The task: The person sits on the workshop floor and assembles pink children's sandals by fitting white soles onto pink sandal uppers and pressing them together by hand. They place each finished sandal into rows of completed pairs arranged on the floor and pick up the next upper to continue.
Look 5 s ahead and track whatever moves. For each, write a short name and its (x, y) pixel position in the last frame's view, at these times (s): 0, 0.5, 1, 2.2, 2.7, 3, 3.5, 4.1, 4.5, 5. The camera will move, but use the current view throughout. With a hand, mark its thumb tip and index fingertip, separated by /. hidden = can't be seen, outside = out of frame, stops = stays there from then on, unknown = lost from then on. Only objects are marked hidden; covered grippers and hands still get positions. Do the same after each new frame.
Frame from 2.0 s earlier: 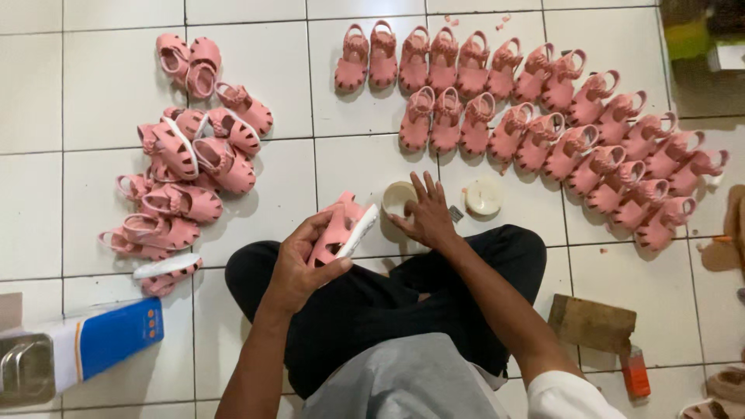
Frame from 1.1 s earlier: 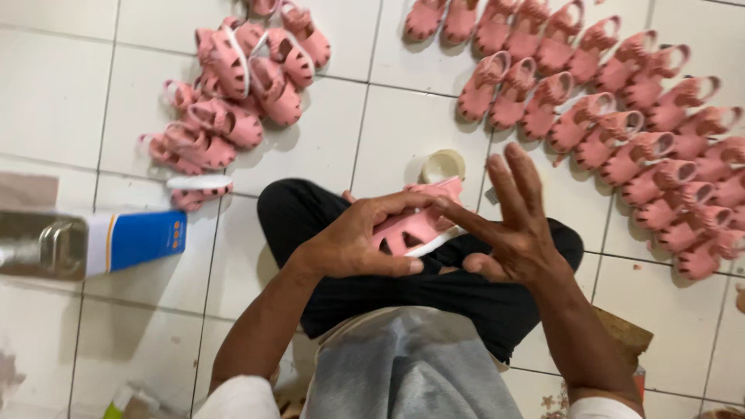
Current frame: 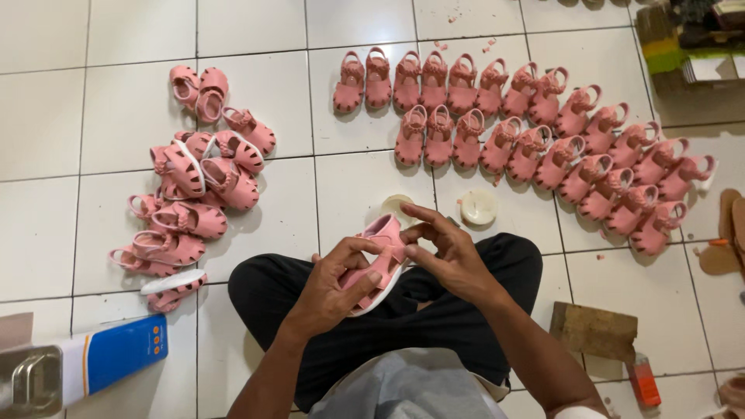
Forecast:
pink sandal with white sole: (375, 263) (363, 261) (344, 243) (322, 213) (330, 208) (336, 212) (344, 215) (331, 213) stops
left hand: (379, 276)/(378, 251) (354, 263)/(339, 231) (292, 228)/(319, 210) (288, 197)/(314, 187) (299, 192)/(322, 180) (309, 199)/(329, 186) (320, 201)/(338, 190) (302, 199)/(324, 190) (294, 201)/(319, 189) (300, 202)/(323, 190)
right hand: (405, 252)/(403, 207) (388, 262)/(401, 211) (390, 239)/(404, 181) (388, 230)/(396, 210) (402, 241)/(409, 230) (392, 256)/(373, 239) (385, 252)/(380, 246) (412, 235)/(414, 217) (405, 236)/(407, 230) (406, 243)/(406, 231)

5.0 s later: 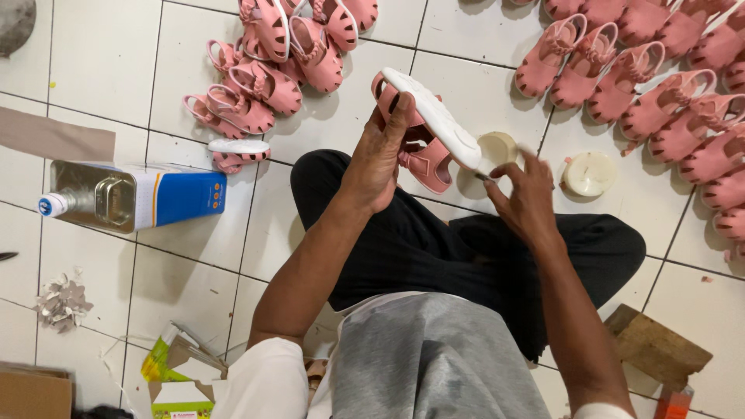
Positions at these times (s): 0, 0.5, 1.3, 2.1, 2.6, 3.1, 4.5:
pink sandal with white sole: (426, 128) (445, 135) (449, 143) (497, 185) (464, 202) (436, 60) outside
pink sandal with white sole: (338, 23) (338, 23) (338, 23) (338, 23) (338, 23) (338, 23) (417, 27)
left hand: (402, 99)/(426, 92) (428, 110)/(445, 104) (423, 107)/(435, 102) (466, 238)/(482, 204) (434, 225)/(446, 175) (443, 69)/(425, 59) (414, 17)/outside
right hand: (487, 183)/(494, 170) (472, 189)/(469, 182) (457, 193)/(474, 167) (511, 154)/(530, 118) (502, 165)/(513, 123) (561, 187)/(584, 164) (531, 168)/(568, 129)

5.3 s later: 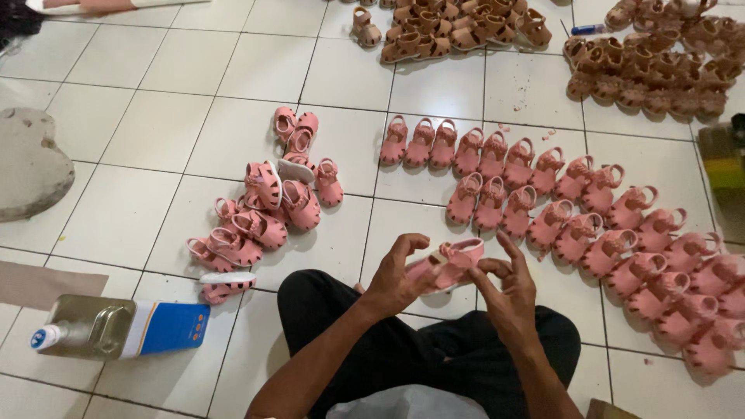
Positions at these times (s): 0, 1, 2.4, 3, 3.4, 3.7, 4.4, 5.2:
pink sandal with white sole: (445, 267) (405, 278) (394, 268) (405, 300) (409, 307) (403, 296) (410, 289) (391, 261)
left hand: (439, 271)/(426, 238) (419, 308)/(414, 270) (397, 306)/(402, 265) (412, 341)/(426, 291) (411, 352)/(425, 297) (411, 338)/(419, 295) (407, 324)/(411, 278) (385, 246)/(379, 236)
right hand: (472, 272)/(498, 234) (475, 265)/(494, 245) (480, 315)/(454, 273) (455, 352)/(436, 292) (456, 354)/(433, 296) (443, 292)/(446, 251) (464, 267)/(472, 237) (439, 285)/(447, 257)

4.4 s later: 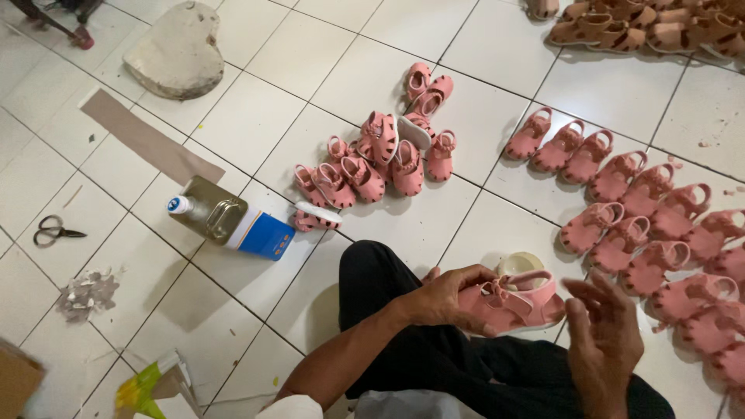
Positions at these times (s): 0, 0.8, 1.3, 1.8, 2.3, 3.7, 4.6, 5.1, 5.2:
pink sandal with white sole: (512, 303) (496, 267) (458, 250) (481, 237) (479, 260) (474, 266) (479, 270) (480, 281) (488, 283)
left hand: (489, 334)/(504, 287) (491, 245)/(484, 231) (449, 225)/(451, 222) (467, 217)/(472, 210) (467, 242)/(475, 220) (462, 248)/(472, 230) (470, 252)/(474, 235) (476, 255)/(477, 245) (474, 254)/(475, 248)
right hand: (574, 302)/(599, 274) (534, 307)/(556, 283) (495, 277)/(510, 263) (516, 302)/(524, 295) (516, 331)/(511, 304) (516, 306)/(526, 292) (510, 347)/(505, 318) (503, 342)/(505, 314) (506, 338)/(529, 316)

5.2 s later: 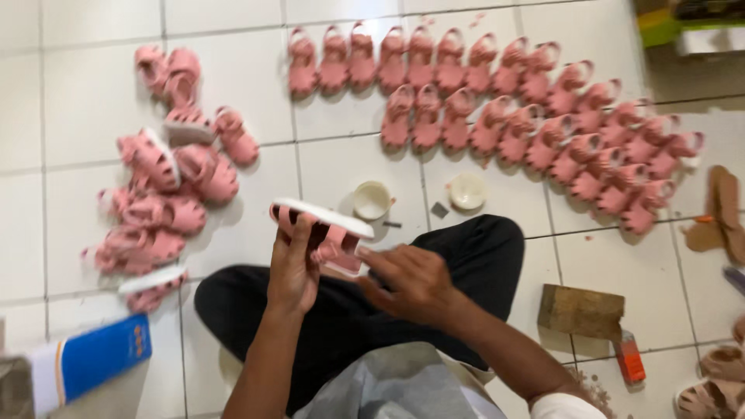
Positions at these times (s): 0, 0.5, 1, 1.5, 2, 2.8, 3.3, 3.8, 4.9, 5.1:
pink sandal with white sole: (326, 239) (375, 250) (407, 257) (356, 259) (284, 129) (274, 79) (260, 77) stops
left hand: (303, 218)/(306, 209) (365, 265)/(370, 246) (390, 298)/(402, 263) (343, 307)/(328, 216) (309, 152)/(274, 131) (291, 101)/(265, 74) (229, 124)/(209, 86) (233, 325)/(247, 309) outside outside
right hand: (367, 274)/(364, 248) (397, 236)/(406, 192) (428, 215)/(427, 166) (394, 204)/(386, 150) (485, 159)/(488, 137) (441, 214)/(460, 183) (406, 189)/(426, 144) (404, 193)/(426, 157) (375, 198)/(410, 170) (380, 196)/(419, 161)

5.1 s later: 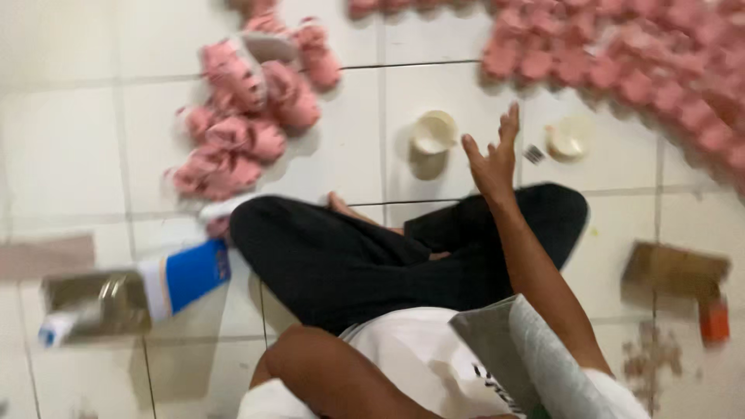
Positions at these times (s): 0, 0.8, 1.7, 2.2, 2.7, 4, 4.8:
pink sandal with white sole: (291, 97) (291, 97) (341, 116) (384, 130) (391, 164) (411, 180) (412, 194)
left hand: outside outside/(501, 400) (341, 111)/(339, 111) (344, 130)/(368, 110) (404, 181)/(375, 120) (424, 199)/(425, 150) (428, 214)/(437, 162)
right hand: (465, 134)/(518, 96) (476, 152)/(511, 113) (398, 154)/(422, 100) (409, 142)/(431, 97) (401, 146)/(402, 105) (465, 170)/(437, 153) (479, 164)/(448, 153)

